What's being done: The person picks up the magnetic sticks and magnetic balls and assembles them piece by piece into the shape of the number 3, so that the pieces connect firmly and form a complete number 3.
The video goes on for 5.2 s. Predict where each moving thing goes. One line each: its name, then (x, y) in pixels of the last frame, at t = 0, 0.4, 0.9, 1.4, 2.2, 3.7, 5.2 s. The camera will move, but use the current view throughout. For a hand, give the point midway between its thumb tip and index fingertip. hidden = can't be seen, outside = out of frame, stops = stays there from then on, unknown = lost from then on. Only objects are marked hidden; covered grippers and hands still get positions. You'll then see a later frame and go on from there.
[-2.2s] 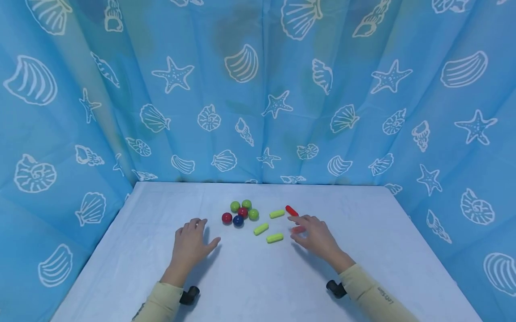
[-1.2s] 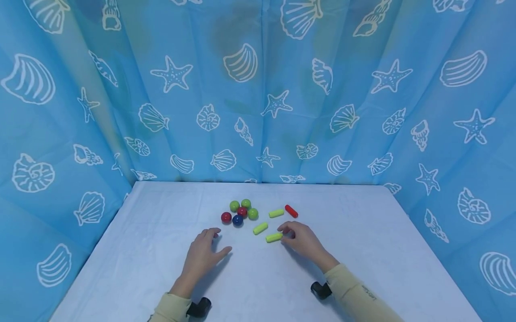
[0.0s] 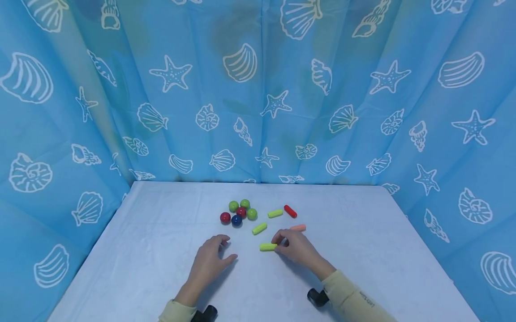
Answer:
yellow-green magnetic stick: (268, 247) (265, 253) (261, 257) (258, 260) (253, 262) stops
left hand: (239, 244) (243, 249) (247, 253) (250, 255) stops
right hand: (277, 243) (274, 249) (270, 253) (267, 256) (262, 257) (263, 249) (260, 213)

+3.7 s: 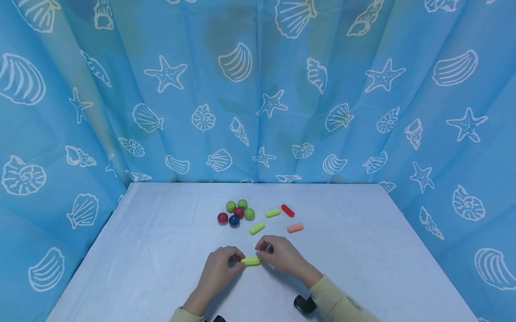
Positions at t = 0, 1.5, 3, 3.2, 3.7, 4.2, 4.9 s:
right hand: (261, 249) (257, 213) (254, 211) (255, 211) (255, 211) stops

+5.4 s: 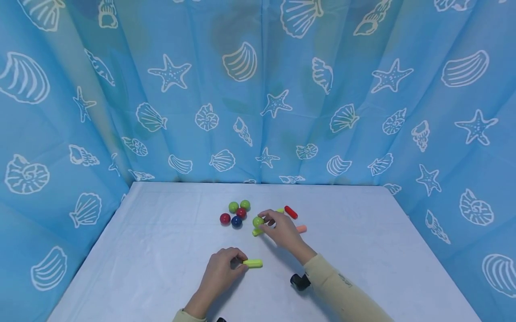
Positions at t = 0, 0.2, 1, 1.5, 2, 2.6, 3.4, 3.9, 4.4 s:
green magnetic ball: (258, 222) (260, 224) (265, 234) (267, 241) (268, 250) (267, 257) stops
right hand: (262, 220) (263, 222) (269, 232) (271, 237) (271, 246) (271, 252) stops

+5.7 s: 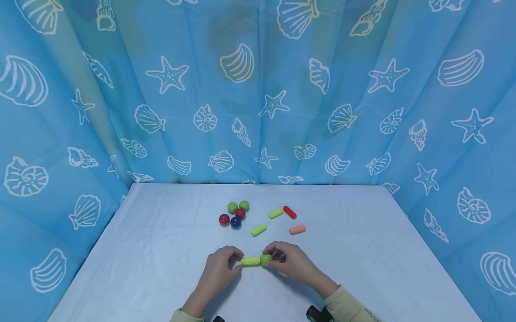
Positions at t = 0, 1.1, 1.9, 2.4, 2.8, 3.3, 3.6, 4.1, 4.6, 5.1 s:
red magnetic ball: (224, 219) (224, 219) (224, 219) (224, 219) (224, 220) (224, 221) (224, 224) (226, 232) (229, 239) (231, 247)
left hand: (248, 257) (235, 237) (227, 221) (229, 215) (230, 216) (231, 218) (231, 221) (233, 228) (236, 236) (238, 244)

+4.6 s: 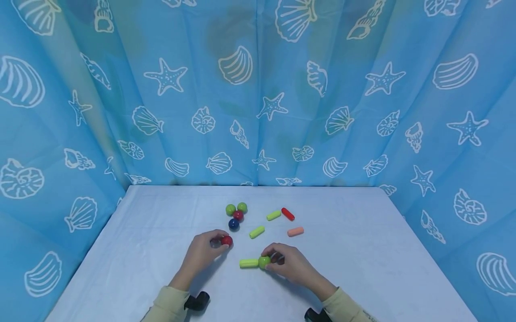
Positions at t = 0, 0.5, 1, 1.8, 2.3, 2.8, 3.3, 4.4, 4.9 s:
red magnetic ball: (227, 241) (229, 250) (231, 256) (232, 261) (233, 260) (233, 261) hidden hidden hidden
left hand: (234, 238) (236, 246) (239, 252) (240, 257) (241, 253) (252, 252) (264, 253) stops
right hand: (268, 258) (267, 258) (267, 257) (267, 256) (268, 254) (267, 254) (267, 255) (269, 250) (268, 235)

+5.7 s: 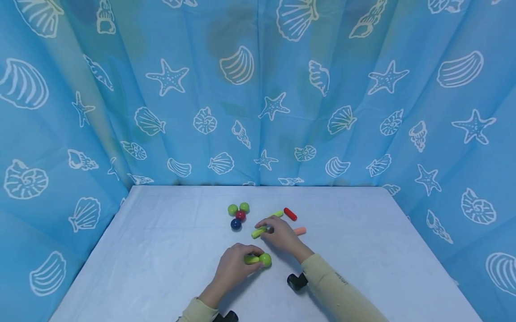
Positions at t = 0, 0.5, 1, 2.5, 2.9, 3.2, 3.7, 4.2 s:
yellow-green magnetic stick: (259, 233) (261, 235) (268, 239) (267, 241) stops
right hand: (262, 228) (264, 232) (269, 236) stops

